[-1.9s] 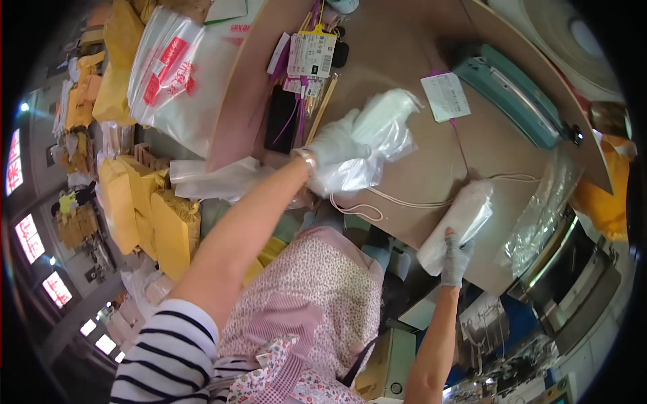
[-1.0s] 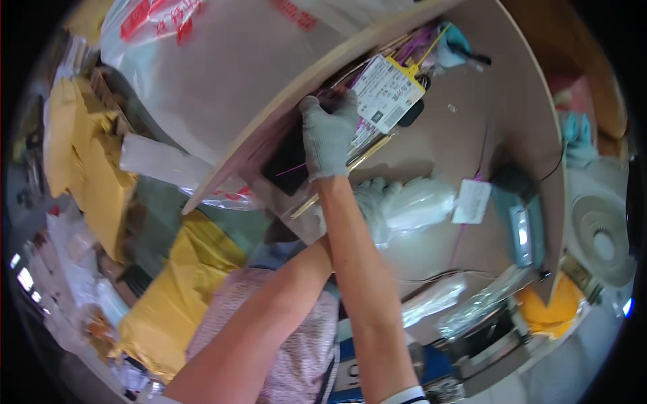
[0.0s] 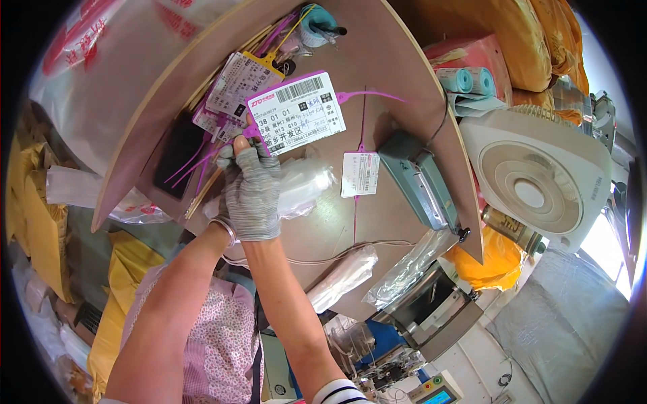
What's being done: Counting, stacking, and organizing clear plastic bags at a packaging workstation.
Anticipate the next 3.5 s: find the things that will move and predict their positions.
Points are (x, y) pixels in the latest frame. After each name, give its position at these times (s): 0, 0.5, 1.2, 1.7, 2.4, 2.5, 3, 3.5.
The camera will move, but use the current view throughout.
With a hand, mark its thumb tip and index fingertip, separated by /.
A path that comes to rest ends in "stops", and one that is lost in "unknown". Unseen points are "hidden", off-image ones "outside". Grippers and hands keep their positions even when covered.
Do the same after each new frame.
large bundle of clear plastic bags: (294, 190) (294, 188) (292, 190) (280, 187) (256, 170) (260, 173) (261, 184) (261, 184)
small folded stack of clear plastic bags: (342, 280) (342, 280) (342, 280) (342, 280) (335, 268) (338, 269) (352, 294) (348, 265)
ZTO shipping tag with purple tie: (296, 113) (283, 112) (263, 108) hidden hidden hidden hidden hidden
left hand: (264, 176)/(266, 164) (262, 185)/(261, 174) (274, 190)/(267, 182) (275, 209)/(278, 170) (255, 189)/(241, 143) (254, 190)/(242, 152) (365, 298)/(355, 283) (363, 266)/(353, 243)
right hand: (243, 141)/(248, 130) (231, 145)/(235, 136) (210, 139)/(209, 128) (221, 200)/(242, 177) (325, 277)/(344, 273) (329, 280)/(341, 273) (357, 319)/(362, 304) (312, 367)/(313, 366)

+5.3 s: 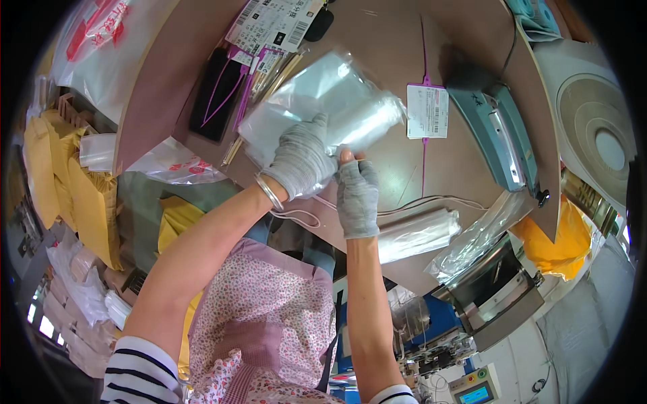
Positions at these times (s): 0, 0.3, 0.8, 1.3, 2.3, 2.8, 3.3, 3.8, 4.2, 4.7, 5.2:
large bundle of clear plastic bags: (318, 113) (334, 136) (346, 151) (408, 325) outside outside outside outside outside outside outside
left hand: (340, 153)/(321, 118) (341, 140)/(341, 133) (333, 158)/(308, 124) (361, 394)/(407, 299) outside outside outside outside outside outside outside
right hand: (352, 149)/(346, 152) (341, 150)/(342, 144) (330, 188)/(338, 158) (363, 362)/(422, 310) outside outside outside outside outside unknown

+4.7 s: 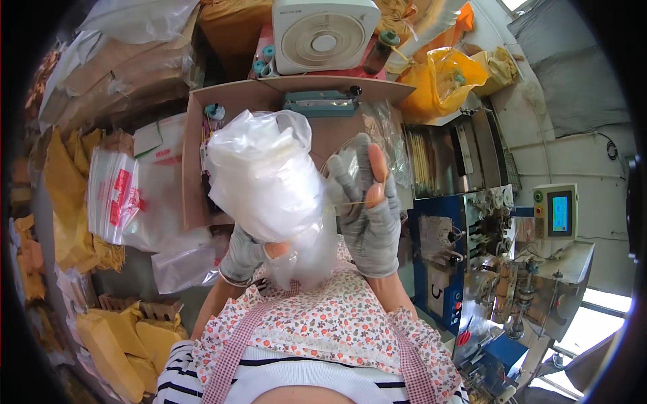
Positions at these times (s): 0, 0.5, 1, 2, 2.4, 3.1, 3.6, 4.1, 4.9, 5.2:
large bundle of clear plastic bags: (278, 192) (306, 215) (319, 232) (324, 251) (312, 240) (304, 224) (293, 218) (293, 223) (284, 225) (281, 202)
thin yellow rubber band: (347, 203) (375, 196) hidden hidden hidden (308, 225) (295, 200) (300, 207) (282, 212) (278, 187)
left hand: (287, 251)/(282, 188) (294, 255)/(297, 213) (308, 248)/(318, 230) (342, 203)/(335, 184) (307, 188)/(308, 177) (290, 203)/(278, 213) (289, 200)/(279, 198) (285, 211)/(289, 208) (265, 227)/(266, 221) (258, 201)/(264, 188)
right hand: (377, 194)/(370, 146) (350, 233)/(351, 160) (336, 219)/(333, 175) (340, 228)/(320, 185) (317, 222)/(308, 192) (327, 202)/(331, 180) (302, 202)/(311, 181) (297, 201)/(305, 182) (306, 220)/(304, 217) (303, 186)/(299, 182)

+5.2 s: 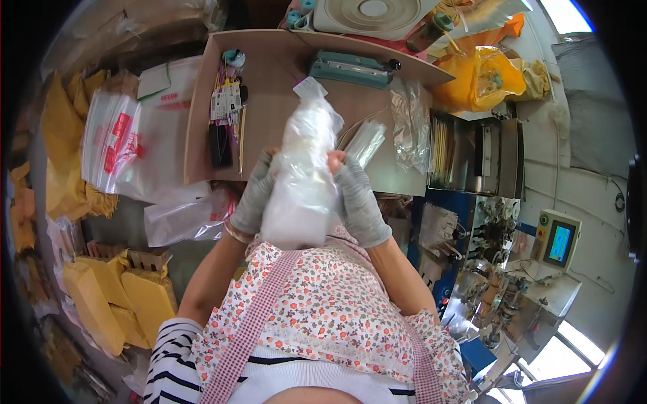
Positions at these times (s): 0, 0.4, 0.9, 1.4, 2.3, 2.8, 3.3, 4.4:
large bundle of clear plastic bags: (304, 174) (326, 172) (384, 210) (447, 223) (448, 219) (399, 243) (385, 230) (385, 240)
thin yellow rubber band: (303, 157) (344, 178) (389, 203) (451, 212) (450, 212) (402, 239) (386, 232) hidden
left hand: (279, 169)/(286, 154) (294, 158)/(328, 163) (388, 216)/(388, 197) (450, 229)/(441, 199) (441, 222)/(432, 198) (394, 241)/(389, 237) (379, 230)/(380, 227) (385, 241)/(386, 236)
right hand: (334, 161)/(327, 154) (335, 199)/(356, 165) (376, 241)/(389, 214) (476, 241)/(480, 223) (463, 240)/(449, 209) (406, 248)/(402, 239) (377, 240)/(396, 233) (376, 245)/(389, 237)

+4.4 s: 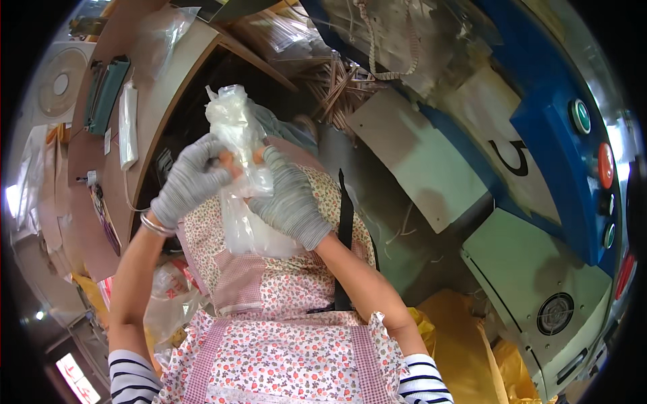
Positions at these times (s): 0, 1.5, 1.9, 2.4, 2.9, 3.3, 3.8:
large bundle of clear plastic bags: (246, 170) (314, 90) hidden hidden hidden hidden hidden
left hand: (238, 173)/(228, 164) (288, 137)/(274, 103) (271, 154)/(266, 139) (198, 154)/(192, 145) (276, 283)/(282, 282) (314, 295)/(319, 292) (175, 244)/(179, 246)
right hand: (251, 196)/(260, 154) (316, 94)/(319, 83) (291, 30)/(289, 18) (298, 47)/(304, 38) (372, 210)/(369, 201) (327, 174)/(328, 168) (311, 217)/(312, 201)

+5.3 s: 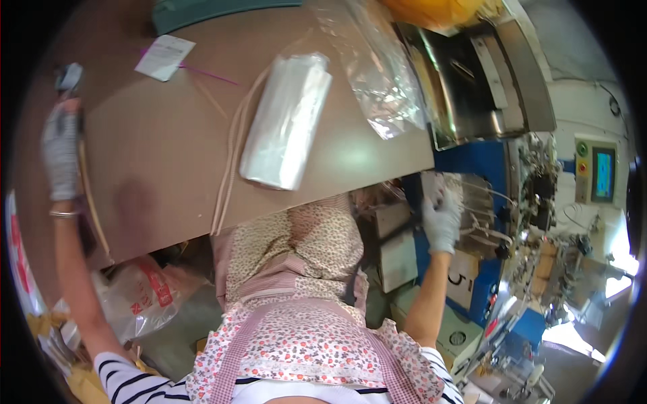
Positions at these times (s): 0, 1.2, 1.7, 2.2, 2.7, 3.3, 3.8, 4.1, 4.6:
small folded stack of clear plastic bags: (285, 121) (291, 131) (320, 108) (318, 123) stops
doubled beige string: (240, 121) (232, 122) (209, 113) (168, 148) (128, 159) (163, 109) (167, 87) (163, 87) (174, 98)
left hand: (68, 112)/(71, 103) (229, 196)/(214, 174) (190, 148)/(191, 151) (121, 203)/(131, 203) (43, 259)/(48, 262) (53, 162)/(52, 158) (55, 159)/(54, 155) (45, 162)/(46, 156) (44, 166)/(44, 160)
right hand: (430, 197)/(441, 186) (294, 146)/(337, 107) (299, 133)/(302, 98) (246, 103)/(226, 89) (265, 72)/(246, 63) (276, 67)/(261, 55) (284, 62)/(278, 55) (287, 60)/(283, 55) (276, 52)/(277, 44)

